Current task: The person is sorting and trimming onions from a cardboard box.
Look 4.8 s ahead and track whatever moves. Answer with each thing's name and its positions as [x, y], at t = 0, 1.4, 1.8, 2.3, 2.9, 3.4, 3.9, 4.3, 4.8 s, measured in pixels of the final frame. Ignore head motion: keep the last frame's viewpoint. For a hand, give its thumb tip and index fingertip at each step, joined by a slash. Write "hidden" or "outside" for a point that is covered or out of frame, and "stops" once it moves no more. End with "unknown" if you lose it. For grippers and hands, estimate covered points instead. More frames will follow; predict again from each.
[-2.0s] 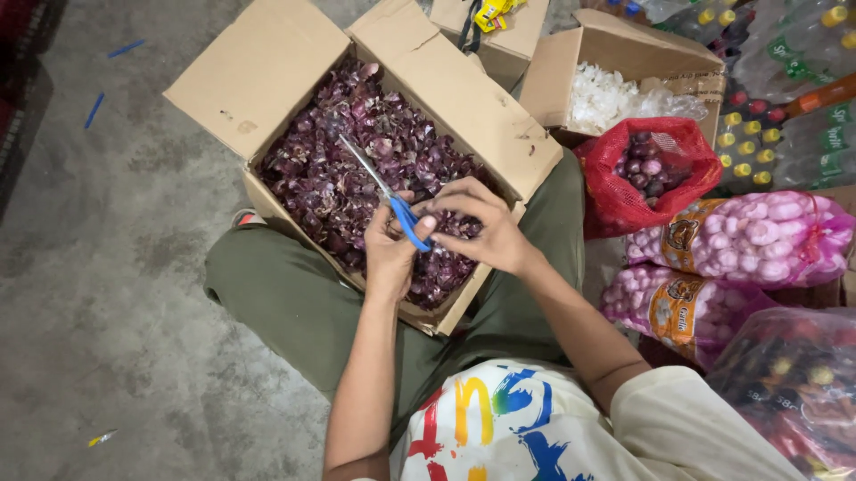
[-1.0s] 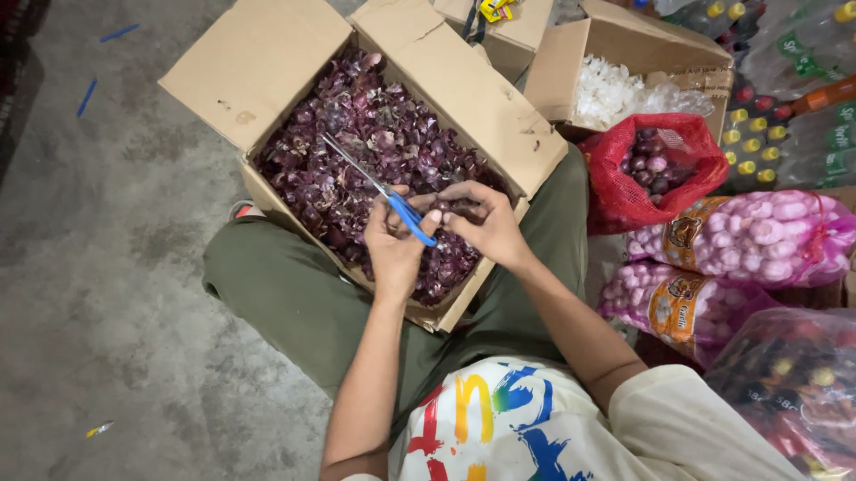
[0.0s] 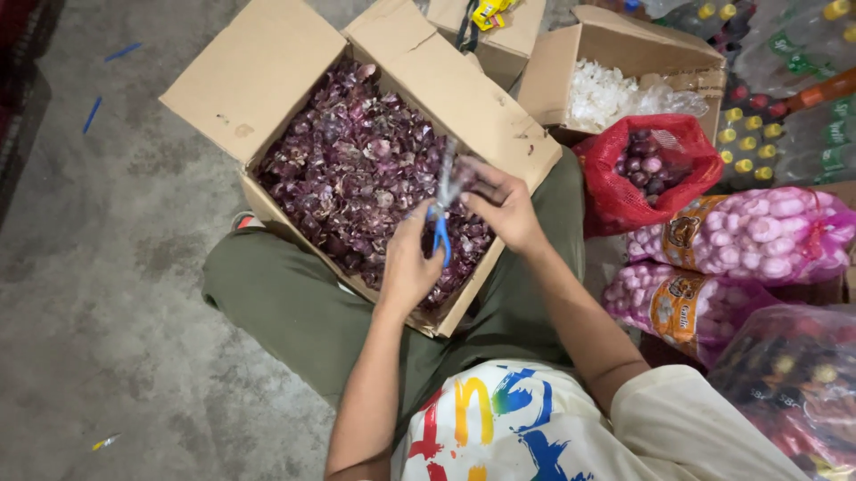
blue-handled scissors: [440, 207] [451, 208] [404, 194] [390, 197] [404, 197] [407, 201] [396, 198] [375, 199] [339, 203]
small dark red onion: [464, 180] [477, 179] [469, 186] [439, 206] [446, 217] [439, 218] [446, 213] [588, 155] hidden
left hand: [438, 237]/[423, 196] [443, 242]/[441, 200] [438, 226]/[417, 192] [425, 215]/[401, 191] [435, 223]/[416, 197] [439, 225]/[420, 197] [433, 219]/[411, 196] [419, 212]/[401, 192] [355, 202]/[346, 187]
right hand: [462, 199]/[460, 166] [493, 179]/[477, 156] [490, 183]/[469, 164] [456, 211]/[443, 184] [442, 232]/[439, 206] [441, 233]/[435, 205] [444, 228]/[440, 194] [567, 152]/[577, 134] [488, 220]/[465, 210]

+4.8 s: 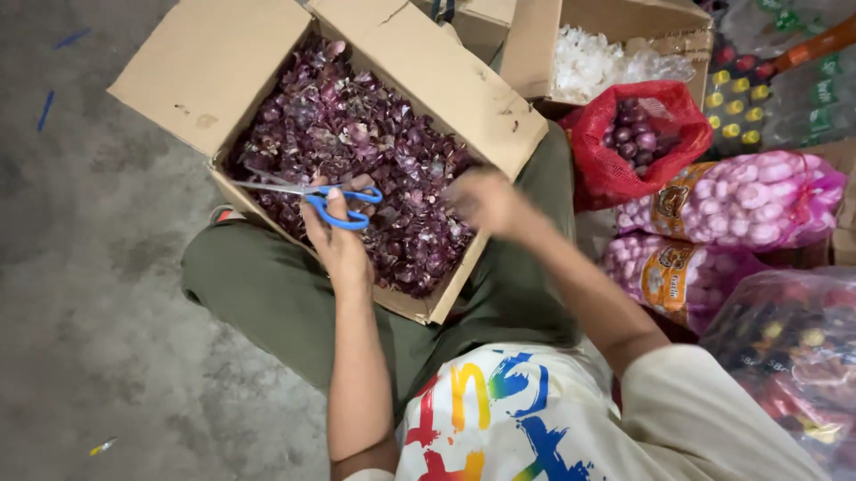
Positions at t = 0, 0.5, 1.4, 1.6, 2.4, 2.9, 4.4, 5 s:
blue-handled scissors: [316, 194] [311, 192] [415, 194] [419, 194] [432, 198] [423, 196] [378, 183] [361, 183]
small purple onion: hidden hidden [446, 154] [446, 162] [459, 170] [451, 155] [408, 197] [407, 198]
left hand: [333, 192]/[322, 176] [334, 192]/[327, 179] [412, 230]/[399, 183] [412, 229]/[399, 181] [425, 232]/[415, 184] [423, 227]/[406, 180] [414, 209]/[387, 175] [397, 204]/[382, 177]
right hand: [473, 207]/[449, 197] [397, 252]/[394, 250] [469, 156]/[458, 137] [461, 168]/[451, 147] [471, 148]/[454, 157] [469, 155]/[461, 142] [427, 199]/[424, 192] [425, 205]/[421, 189]

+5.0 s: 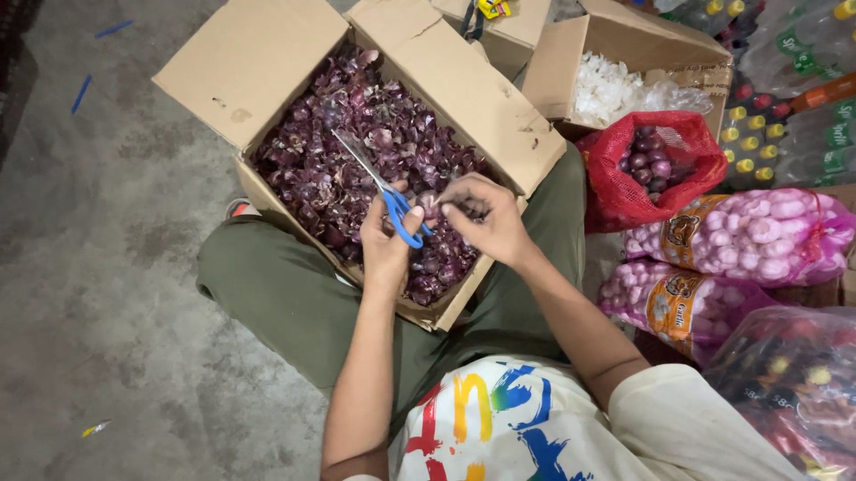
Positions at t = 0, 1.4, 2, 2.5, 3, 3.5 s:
blue-handled scissors: [384, 188] [383, 191] [407, 199] [396, 197] [391, 192] [450, 210]
small purple onion: [428, 204] [431, 205] [433, 207] [432, 207] [436, 209] [506, 161]
left hand: [418, 210]/[404, 184] [432, 218]/[406, 185] [445, 220]/[413, 188] [444, 225]/[414, 190] [434, 219]/[414, 189] [444, 245]/[435, 196]
right hand: [444, 212]/[441, 197] [453, 211]/[449, 202] [450, 217]/[447, 203] [455, 215]/[451, 201] [454, 212]/[451, 205] [518, 157]/[512, 158]

